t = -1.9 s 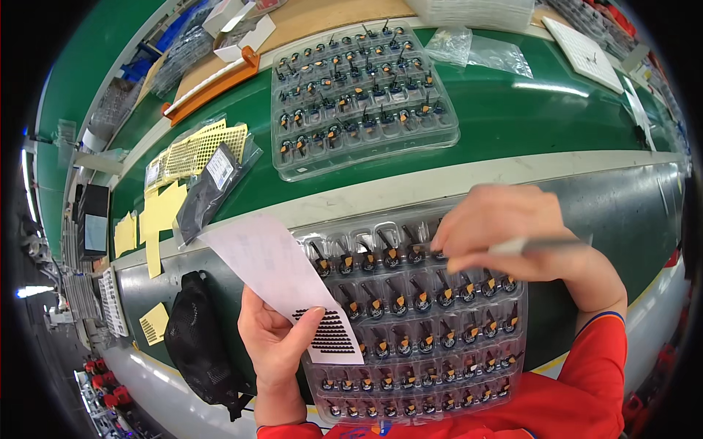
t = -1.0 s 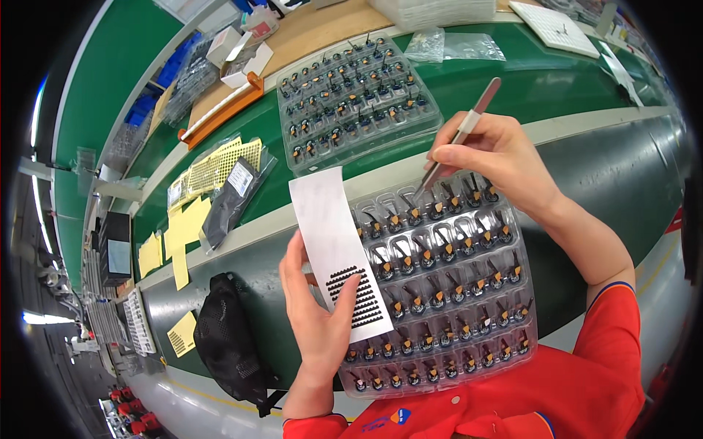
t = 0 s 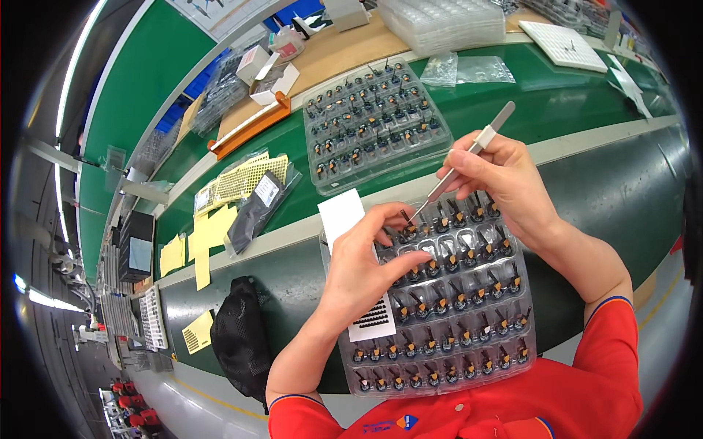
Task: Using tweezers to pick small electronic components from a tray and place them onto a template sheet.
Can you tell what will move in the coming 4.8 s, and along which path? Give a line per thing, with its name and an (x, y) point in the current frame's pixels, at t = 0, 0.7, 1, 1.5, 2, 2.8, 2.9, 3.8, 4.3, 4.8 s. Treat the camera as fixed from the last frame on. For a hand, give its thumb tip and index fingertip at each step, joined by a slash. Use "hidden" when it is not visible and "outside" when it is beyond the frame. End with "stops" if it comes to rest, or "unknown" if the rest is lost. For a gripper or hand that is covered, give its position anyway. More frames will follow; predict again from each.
metal tweezers: (466, 158) (465, 167) (465, 168) (471, 165) (463, 185) (463, 189) stops
small black component with orange tab: (411, 232) (408, 243) (406, 246) (403, 246) (403, 246) (403, 246) (403, 247) (406, 260) (402, 255) (404, 252)
left hand: (419, 254)/(409, 216) (413, 263)/(406, 235) (406, 266)/(406, 235) (403, 264)/(404, 236) unknown
right hand: (457, 155)/(451, 160) (460, 162)/(450, 165) (461, 162)/(451, 165) (464, 164)/(456, 170) (448, 201)/(444, 199) (451, 203)/(447, 201) (452, 203)/(448, 202) (449, 209)/(447, 207) (454, 207)/(451, 206) (454, 195)/(452, 195)

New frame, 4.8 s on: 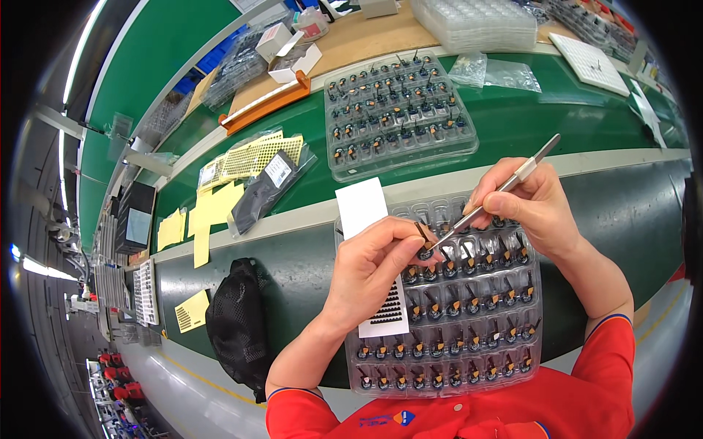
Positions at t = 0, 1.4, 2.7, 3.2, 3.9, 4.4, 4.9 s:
left hand: (415, 241)/(423, 246) (428, 263)/(425, 232) (427, 262)/(424, 231) unknown
right hand: (488, 198)/(484, 197) (487, 213)/(482, 202) (488, 201)/(481, 196) (486, 206)/(480, 200) (486, 209)/(478, 201) (489, 209)/(481, 203) (492, 205)/(487, 198)

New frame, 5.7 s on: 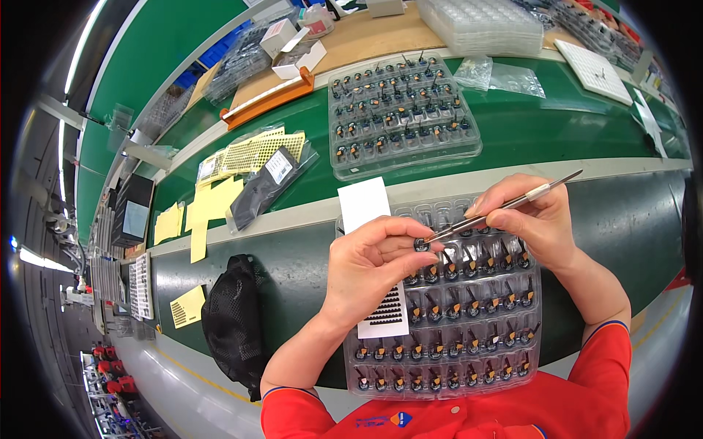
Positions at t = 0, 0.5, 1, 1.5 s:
metal tweezers: (505, 204) (505, 206) (503, 207) (500, 187)

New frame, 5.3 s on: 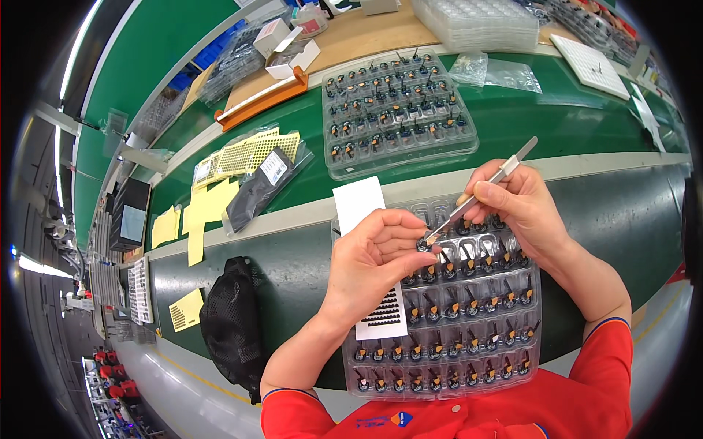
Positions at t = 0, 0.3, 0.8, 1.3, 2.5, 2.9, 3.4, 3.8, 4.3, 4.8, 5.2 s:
white sheet with black adhesive dots: (361, 222) (361, 222) (361, 222) (361, 222) (361, 222) (361, 222) (361, 222) (374, 250) (373, 252) (379, 252) (381, 253)
metal tweezers: (482, 189) (490, 190) (516, 217) (512, 219) (452, 155) (447, 192) (446, 214) (519, 155) (523, 177) (537, 179) (540, 180)
small black component with orange tab: (424, 244) (423, 244) (423, 243) hidden (442, 213) (445, 231) (445, 229) (451, 225) stops
right hand: (481, 185)/(473, 187) (482, 192)/(477, 192) (491, 230)/(489, 222) (486, 233)/(485, 225) (451, 205)/(456, 197) (453, 218)/(458, 210) (454, 226)/(449, 210) (513, 179)/(507, 162) (519, 182)/(511, 188) (526, 176)/(515, 189) (529, 178)/(516, 187)

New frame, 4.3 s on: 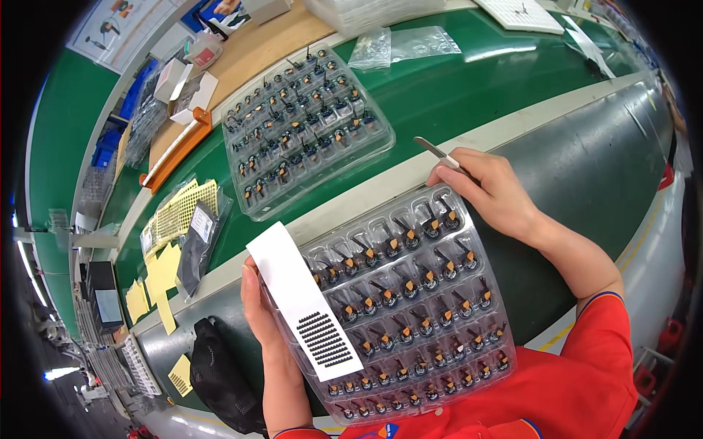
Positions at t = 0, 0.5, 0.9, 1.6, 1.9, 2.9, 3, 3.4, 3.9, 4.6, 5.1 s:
white sheet with black adhesive dots: (303, 301) (311, 297) (312, 299) (234, 332) (214, 323) (238, 274) (243, 279) (291, 289) (290, 276) (304, 276) (302, 271)
metal tweezers: (453, 164) (471, 159) (475, 159) (526, 88) (427, 158) (420, 142) (401, 146) (336, 217) (402, 128) (382, 215) (377, 210)
clear plastic tray of components: (390, 311) (399, 305) (405, 305) stops
left hand: (239, 267)/(269, 246) (247, 269)/(277, 252) (266, 274)/(281, 250) (204, 304)/(194, 274) (182, 266)/(180, 235) (211, 236)/(214, 212) (223, 240)/(224, 219) (279, 252)/(276, 232) (314, 281)/(316, 260) (325, 279)/(326, 262) (324, 277)/(325, 260)
right hand: (448, 172)/(442, 179) (457, 160)/(448, 176) (461, 162)/(448, 174) (514, 78)/(474, 96) (399, 161)/(382, 194) (380, 174)/(369, 177) (380, 191)/(373, 192) (337, 265)/(346, 255) (367, 153)/(364, 178) (367, 233)/(355, 238) (364, 227)/(354, 236)

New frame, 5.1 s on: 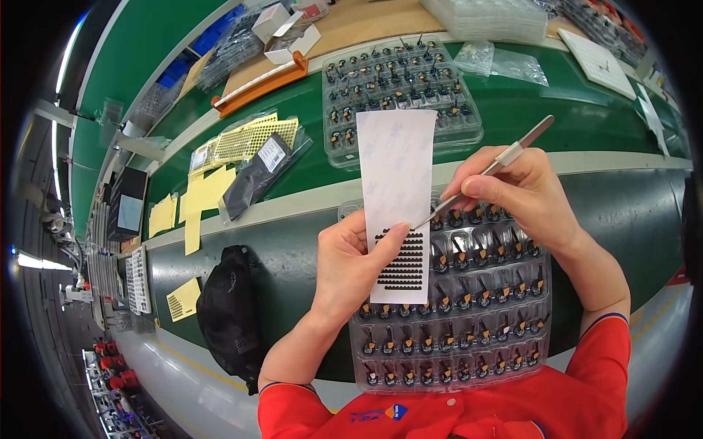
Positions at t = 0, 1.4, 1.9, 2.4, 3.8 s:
white sheet with black adhesive dots: (397, 206) (313, 227) (313, 227) (312, 227) hidden
metal tweezers: (483, 172) (448, 147) stops
left hand: (403, 226)/(405, 213) (330, 238)/(329, 228) stops
right hand: (470, 183)/(456, 189) (438, 154)/(442, 163) (439, 154)/(443, 161) (438, 156)/(442, 163) (440, 160)/(442, 165)

